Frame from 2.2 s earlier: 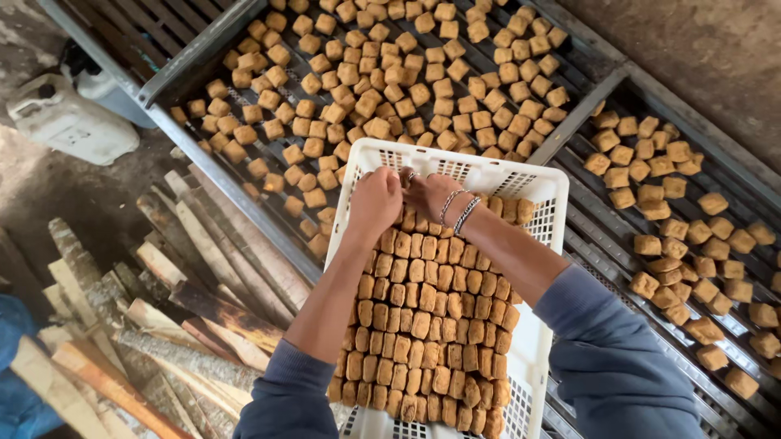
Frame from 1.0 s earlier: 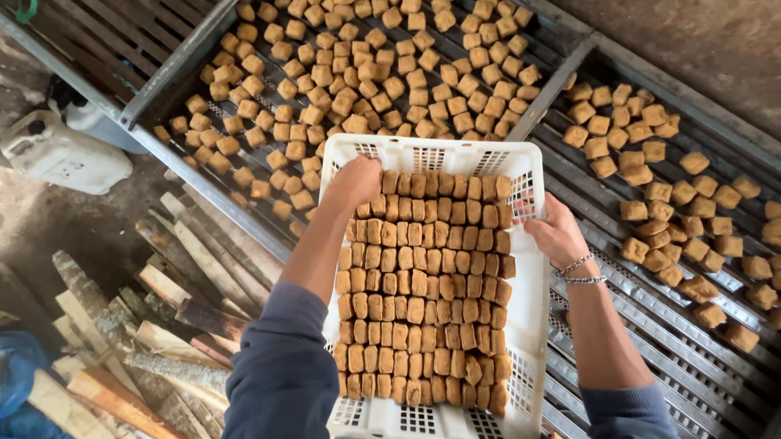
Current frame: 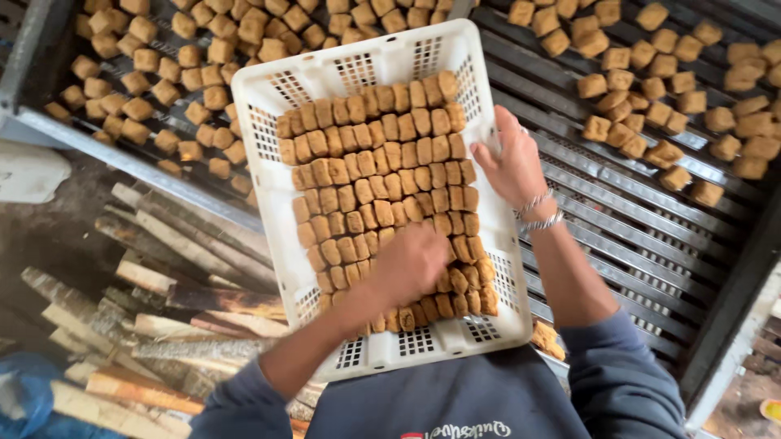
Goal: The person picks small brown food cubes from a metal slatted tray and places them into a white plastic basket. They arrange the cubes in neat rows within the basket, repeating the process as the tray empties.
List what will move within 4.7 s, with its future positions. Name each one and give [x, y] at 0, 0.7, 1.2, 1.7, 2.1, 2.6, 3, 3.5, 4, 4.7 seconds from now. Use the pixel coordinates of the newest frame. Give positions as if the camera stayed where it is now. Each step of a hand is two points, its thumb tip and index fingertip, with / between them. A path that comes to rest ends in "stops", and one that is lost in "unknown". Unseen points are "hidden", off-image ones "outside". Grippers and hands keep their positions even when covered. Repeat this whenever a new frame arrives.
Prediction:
white plastic basket: [378, 205] [392, 219] stops
loose pile of brown tofu cubes: [647, 91] [647, 91] [647, 91] [647, 91] [647, 91] [647, 91] [647, 91] [672, 83] [649, 125] [684, 168]
left hand: [443, 257]/[437, 255] [435, 319]/[433, 308] [452, 324]/[446, 297] [439, 265]/[440, 255] [427, 238]/[426, 218] [420, 145]/[413, 124] [453, 107]/[444, 86] [633, 27]/[624, 8] [679, 84]/[660, 71] [743, 95]/[724, 80]
right hand: [474, 144]/[494, 108] [466, 284]/[468, 279] [508, 250]/[513, 229] [482, 229]/[479, 210] [454, 204]/[442, 184] [510, 284]/[516, 251] [680, 261]/[696, 241] [767, 62]/outside [664, 100]/[680, 79] [780, 92]/outside

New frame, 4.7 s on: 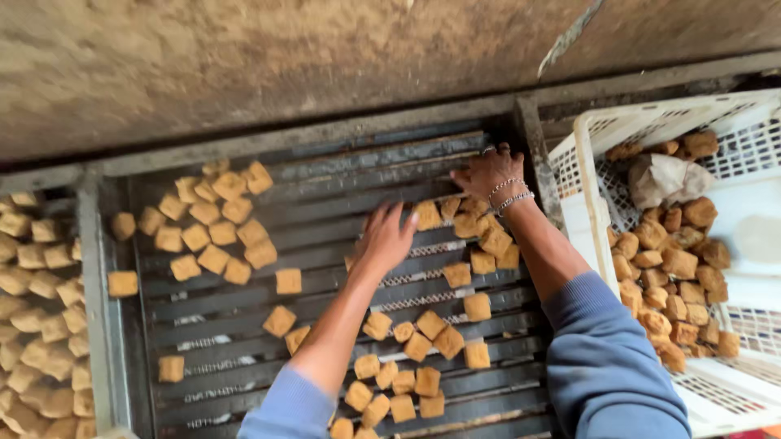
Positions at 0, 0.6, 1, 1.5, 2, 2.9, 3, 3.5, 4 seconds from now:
loose pile of brown tofu cubes: [421, 305] outside [270, 398] [208, 258] [266, 278] outside outside outside [434, 419]
left hand: [411, 220]/[397, 205] [409, 407]/[400, 398] [137, 331]/[125, 304] [111, 267]/[99, 230] [174, 280]/[169, 265] [180, 390]/[149, 380] [169, 373]/[149, 361] [270, 284]/[253, 288] outside
right hand: [454, 179]/[474, 172] [387, 398]/[371, 356] [284, 357]/[274, 314] [137, 242]/[140, 198] [194, 279]/[187, 240] [262, 310]/[254, 272] [246, 297]/[239, 260] [445, 333]/[449, 285] outside

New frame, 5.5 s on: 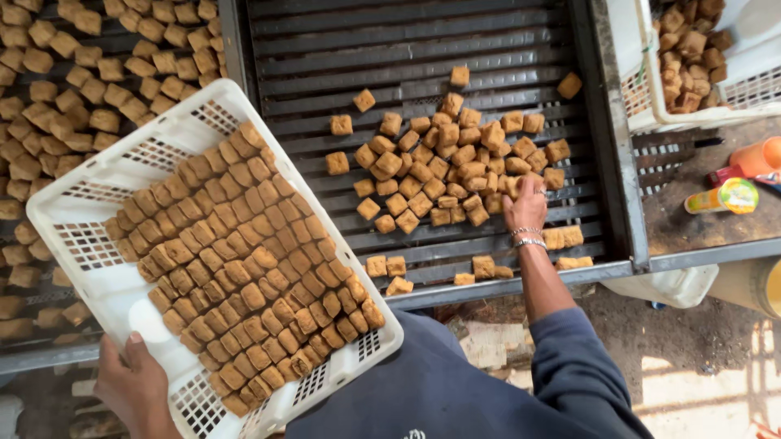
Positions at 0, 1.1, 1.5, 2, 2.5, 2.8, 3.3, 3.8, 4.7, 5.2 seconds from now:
white plastic basket: [217, 268] [211, 269] [206, 267] [209, 261] [228, 263] [235, 248] [237, 236] [217, 247] stops
handful of brown tofu cubes: [520, 185] [500, 177] [496, 189] [503, 190] [480, 153] [473, 153] [366, 189] [323, 292] [325, 298] [348, 309]
left hand: [136, 339]/[119, 338] [133, 336]/[121, 334] [133, 335]/[113, 337] [124, 326]/[104, 324] [133, 323]/[107, 322] [124, 315]/[102, 312] [132, 304]/[106, 298] [293, 331]/[294, 315] [308, 336]/[298, 310] [314, 327]/[299, 314]
right hand: [507, 196]/[522, 184] [500, 185]/[502, 158] [484, 201]/[511, 178] [484, 199]/[523, 174] [471, 170]/[481, 136] [458, 178]/[478, 137] [364, 226]/[347, 181] [336, 310]/[297, 321] [315, 331]/[304, 313] [469, 244]/[483, 224]

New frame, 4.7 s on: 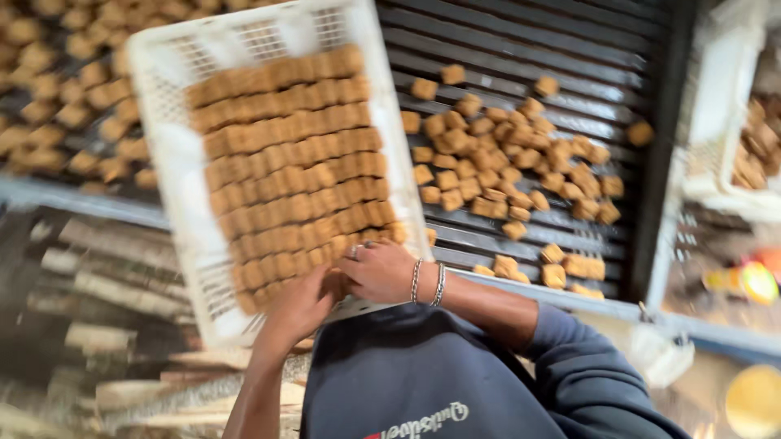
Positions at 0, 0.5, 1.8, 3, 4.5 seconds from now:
white plastic basket: [283, 171] [287, 171] [293, 168] [304, 178] [298, 162]
handful of brown tofu cubes: [354, 262] [378, 279] stops
handful of brown tofu cubes: hidden [503, 262] [533, 218] [528, 195] [503, 215]
left hand: [332, 291]/[328, 264] [344, 283]/[329, 267] [347, 284]/[327, 270] [353, 286]/[331, 271] [350, 277]/[334, 263]
right hand: [346, 286]/[341, 266] [498, 262]/[518, 248] [529, 225]/[548, 212] [518, 200]/[550, 183] [488, 232]/[511, 208]

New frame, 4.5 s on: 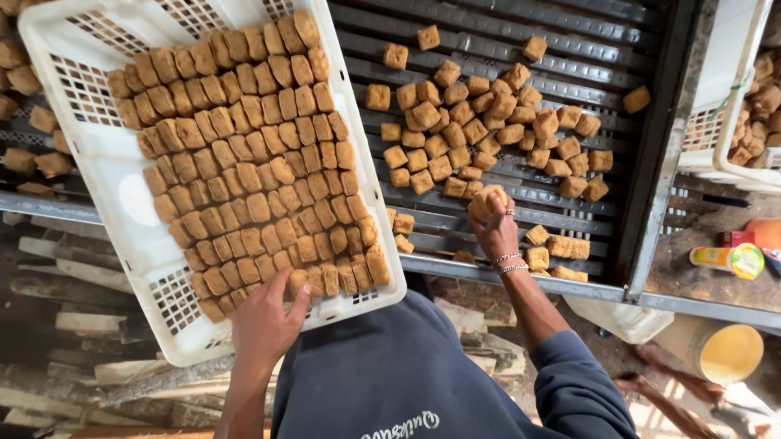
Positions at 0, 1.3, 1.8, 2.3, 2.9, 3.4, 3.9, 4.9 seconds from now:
white plastic basket: [226, 168] [126, 262] [126, 262] [209, 199] [242, 201] [251, 154] [248, 161] [235, 169]
handful of brown tofu cubes: [487, 202] [379, 170] [241, 296] [239, 297] [244, 320] hidden hidden hidden
handful of brown tofu cubes: hidden hidden hidden hidden hidden [608, 191] [629, 180] [613, 165]
left hand: [306, 289]/[290, 272] [277, 277]/[274, 258] [167, 307]/[178, 314] [196, 315]/[198, 311] [246, 316]/[239, 312] [125, 209]/[123, 200] [129, 199]/[127, 188] [128, 209]/[123, 204]
right hand: [469, 223]/[493, 198] [361, 226]/[401, 146] [266, 306]/[223, 307] [229, 320]/[229, 312] [538, 173]/[544, 158] [593, 198]/[613, 194] [617, 175]/[642, 167] [590, 167]/[631, 147]

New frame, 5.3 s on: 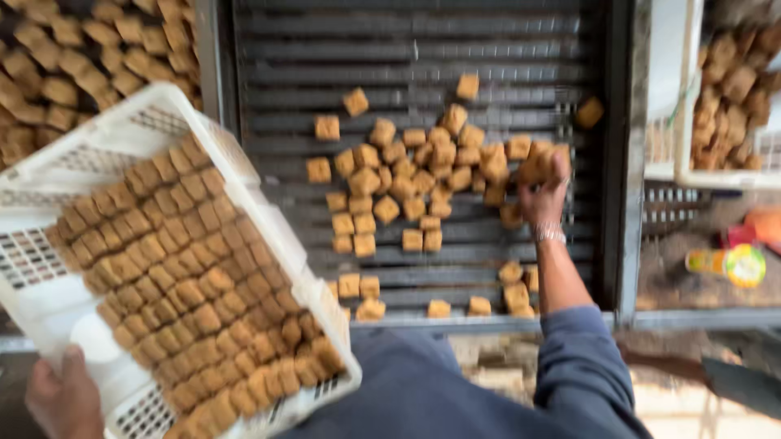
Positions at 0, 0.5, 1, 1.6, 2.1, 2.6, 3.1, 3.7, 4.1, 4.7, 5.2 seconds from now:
white plastic basket: [177, 287] [181, 299] [189, 308] [149, 326] [149, 326] [145, 332] [158, 329] [177, 304] [174, 313] [160, 327] [155, 332]
handful of brown tofu cubes: [541, 166] [510, 155] [428, 180] [258, 354] [268, 342] [265, 360] [289, 360] stops
handful of brown tofu cubes: hidden hidden hidden hidden hidden hidden [509, 225] [521, 205] [513, 272] [439, 240] [438, 256]
left hand: [77, 362]/[73, 362] [82, 358]/[72, 361] [84, 358]/[68, 360] [208, 392]/[210, 374] [236, 376]/[229, 360] [234, 395]/[225, 370] [276, 403]/[229, 382] [281, 394]/[241, 374] [281, 396]/[238, 374] [273, 398]/[237, 376] [269, 401]/[232, 378]
right hand: [520, 182]/[563, 155] [478, 159]/[531, 140] [411, 215]/[465, 152] [277, 375]/[254, 362] [246, 370]/[256, 344] [240, 400]/[228, 378] [500, 226]/[513, 211] [506, 211]/[528, 202] [505, 271]/[530, 264] [425, 252]/[445, 237] [437, 264]/[452, 248]

